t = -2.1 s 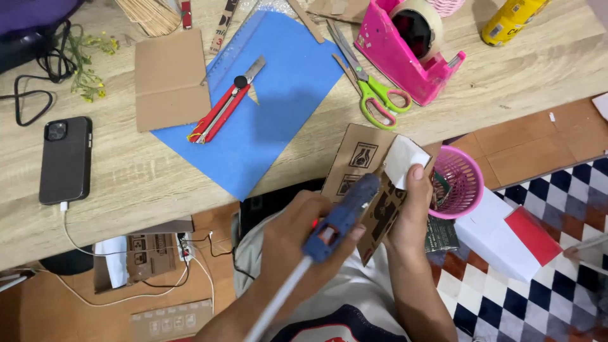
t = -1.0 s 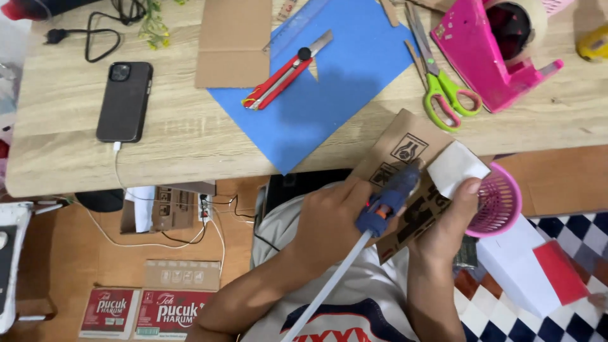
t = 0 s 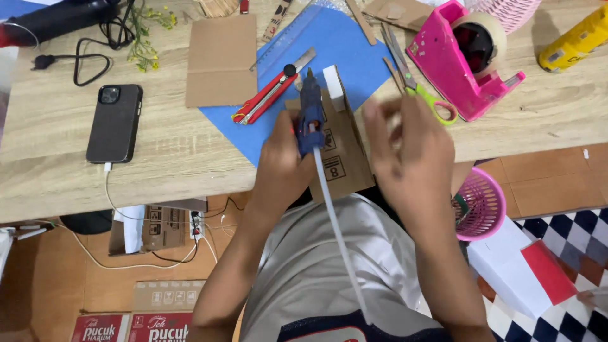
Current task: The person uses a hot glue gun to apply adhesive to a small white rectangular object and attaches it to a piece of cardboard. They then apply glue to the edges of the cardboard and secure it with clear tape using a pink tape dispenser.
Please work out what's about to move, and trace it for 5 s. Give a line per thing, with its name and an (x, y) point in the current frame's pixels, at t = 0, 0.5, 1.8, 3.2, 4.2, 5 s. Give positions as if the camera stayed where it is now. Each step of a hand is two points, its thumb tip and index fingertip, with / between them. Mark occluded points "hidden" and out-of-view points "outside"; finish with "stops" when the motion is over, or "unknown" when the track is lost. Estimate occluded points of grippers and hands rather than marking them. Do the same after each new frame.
blue hot glue gun: (311, 114) (305, 120) (303, 95) (309, 89) (282, 90) (306, 81)
left hand: (311, 140)/(306, 129) (309, 138)/(299, 131) (326, 102)/(311, 56) (329, 91)/(297, 89) (302, 101)/(277, 94) (323, 93)/(299, 87)
right hand: (370, 107)/(381, 121) (320, 212)/(320, 239) (341, 78)/(344, 80) stops

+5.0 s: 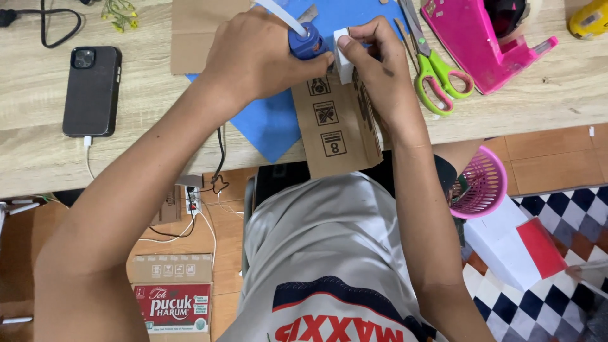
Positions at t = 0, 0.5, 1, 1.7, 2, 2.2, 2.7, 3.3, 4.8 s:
blue hot glue gun: (307, 43) (278, 34) (309, 32) (268, 36) (300, 25) (308, 29) (277, 33) (310, 25) (327, 44)
folded cardboard with white foam block: (340, 116) (338, 115) (341, 116) (338, 115) (340, 114) (341, 116) (340, 115) (339, 115) (413, 164)
left hand: (326, 58)/(298, 51) (305, 50)/(257, 55) (328, 46)/(281, 49) (294, 54)/(237, 57) (325, 41)/(291, 44) (331, 43)/(287, 44) (297, 54)/(237, 54) (329, 42)/(283, 42) (311, 75)/(313, 48)
right hand: (345, 39)/(350, 44) (344, 39)/(349, 44) (346, 39)/(351, 44) (345, 37)/(349, 43) (345, 39)/(350, 43) (346, 41)/(351, 44) (345, 38)/(350, 42) (346, 38)/(349, 43) (472, 139)/(484, 101)

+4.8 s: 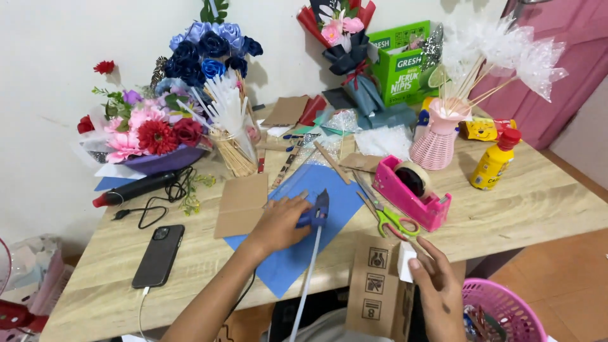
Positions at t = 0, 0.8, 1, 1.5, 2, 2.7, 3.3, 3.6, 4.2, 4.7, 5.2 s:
folded cardboard with white foam block: (383, 285) (368, 307) (366, 315) (366, 313) (367, 314) (374, 333) (374, 341) (374, 341) (364, 323) (361, 327) (358, 323)
left hand: (309, 230)/(309, 213) (347, 302)/(363, 274) (344, 318)/(367, 284) (351, 328)/(364, 286) (356, 330)/outside outside outside/(368, 317) outside/(366, 315) (344, 332)/(356, 317) outside/(357, 314) (352, 335)/(356, 322)
right hand: (412, 262)/(419, 237) (394, 334)/(404, 269) (378, 337)/(383, 278) (365, 312)/(377, 272) (354, 316)/(368, 279) outside/(357, 314) outside/(358, 318) outside/(362, 326) (365, 341)/(372, 320) outside/(367, 319) outside/(367, 328)

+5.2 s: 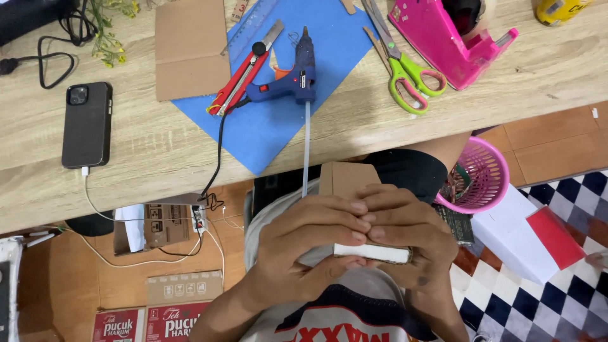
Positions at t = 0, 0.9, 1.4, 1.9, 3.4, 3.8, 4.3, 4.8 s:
blue hot glue gun: (300, 77) (300, 77) (300, 77) (300, 77) (314, 88) (204, 57) (331, 208) (355, 207)
folded cardboard with white foam block: (363, 233) (370, 233) (369, 208) (370, 218) (361, 227) (407, 214) (407, 192) (408, 195)
left hand: (357, 258)/(362, 239) (346, 248)/(353, 225) (355, 211)/(349, 168) (362, 211)/(351, 204) (298, 134)/(290, 94) (243, 76)/(197, 52) (343, 223)/(323, 196) (336, 208)/(337, 196)
right hand: (358, 264)/(373, 235) (368, 242)/(374, 216) (370, 203)/(379, 182) (361, 197)/(362, 197) (351, 206)/(330, 178) (437, 192)/(404, 156) (418, 175)/(412, 134) (415, 184)/(419, 149)

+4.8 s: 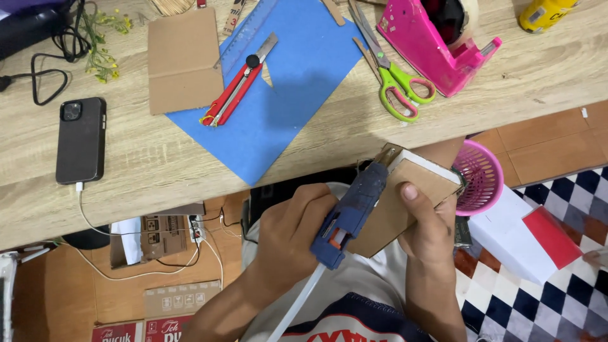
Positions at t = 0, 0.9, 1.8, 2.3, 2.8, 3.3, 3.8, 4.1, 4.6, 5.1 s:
blue hot glue gun: (350, 214) (349, 230) (346, 228) (345, 228) (342, 228) (343, 227) (340, 223) (321, 249) (318, 215) (319, 245)
folded cardboard with white foam block: (403, 199) (410, 198) (408, 198) (402, 202) (400, 204) (397, 206) (395, 206) (394, 209) (382, 216) (386, 230)
left hand: (331, 215)/(333, 203) (325, 224)/(326, 230) (330, 229)/(325, 222) (330, 231)/(323, 226) (326, 226)/(318, 227) (317, 218)/(316, 230) (326, 233)/(314, 222) (335, 254)/(310, 228) (325, 213)/(306, 202) (329, 252)/(288, 235)
right hand: (409, 188)/(413, 154) (422, 184)/(430, 140) (421, 187)/(436, 141) (413, 188)/(416, 147) (411, 193)/(417, 147) (404, 194)/(407, 152) (403, 195)/(406, 160) (405, 190)/(411, 147) (385, 186)/(383, 175) (390, 194)/(381, 176)

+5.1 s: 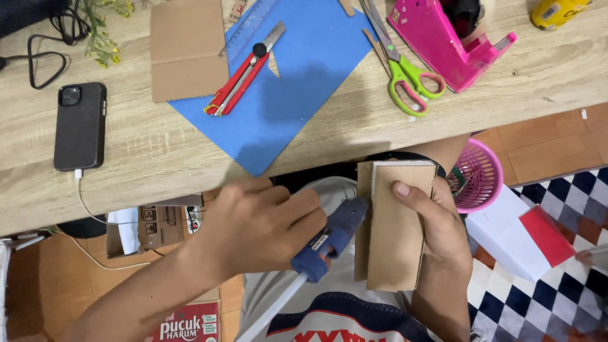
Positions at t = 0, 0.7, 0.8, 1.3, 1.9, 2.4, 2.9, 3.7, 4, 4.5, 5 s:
blue hot glue gun: (331, 237) (310, 227) (310, 234) (296, 226) (296, 226) (288, 225) (284, 219) (310, 217) (312, 283) (358, 231) (344, 227)
folded cardboard with white foam block: (393, 224) (399, 235) (400, 235) (393, 234) (387, 231) (385, 240) (381, 239) (388, 231) (423, 207) (423, 228) (427, 205)
left hand: (341, 245)/(297, 226) (315, 251)/(279, 212) (317, 253)/(282, 220) (306, 246)/(274, 204) (308, 250)/(272, 210) (297, 254)/(260, 212) (290, 220)/(251, 209) (312, 218)/(270, 206) (304, 323)/(297, 246) (385, 247)/(333, 215) (364, 228)/(318, 213)
right hand: (399, 188)/(389, 170) (407, 195)/(391, 169) (405, 195)/(391, 169) (394, 198)/(380, 173) (388, 194)/(376, 174) (389, 199)/(377, 176) (385, 199)/(371, 182) (393, 194)/(383, 170) (470, 180)/(441, 145) (454, 193)/(419, 176) (447, 180)/(428, 145)

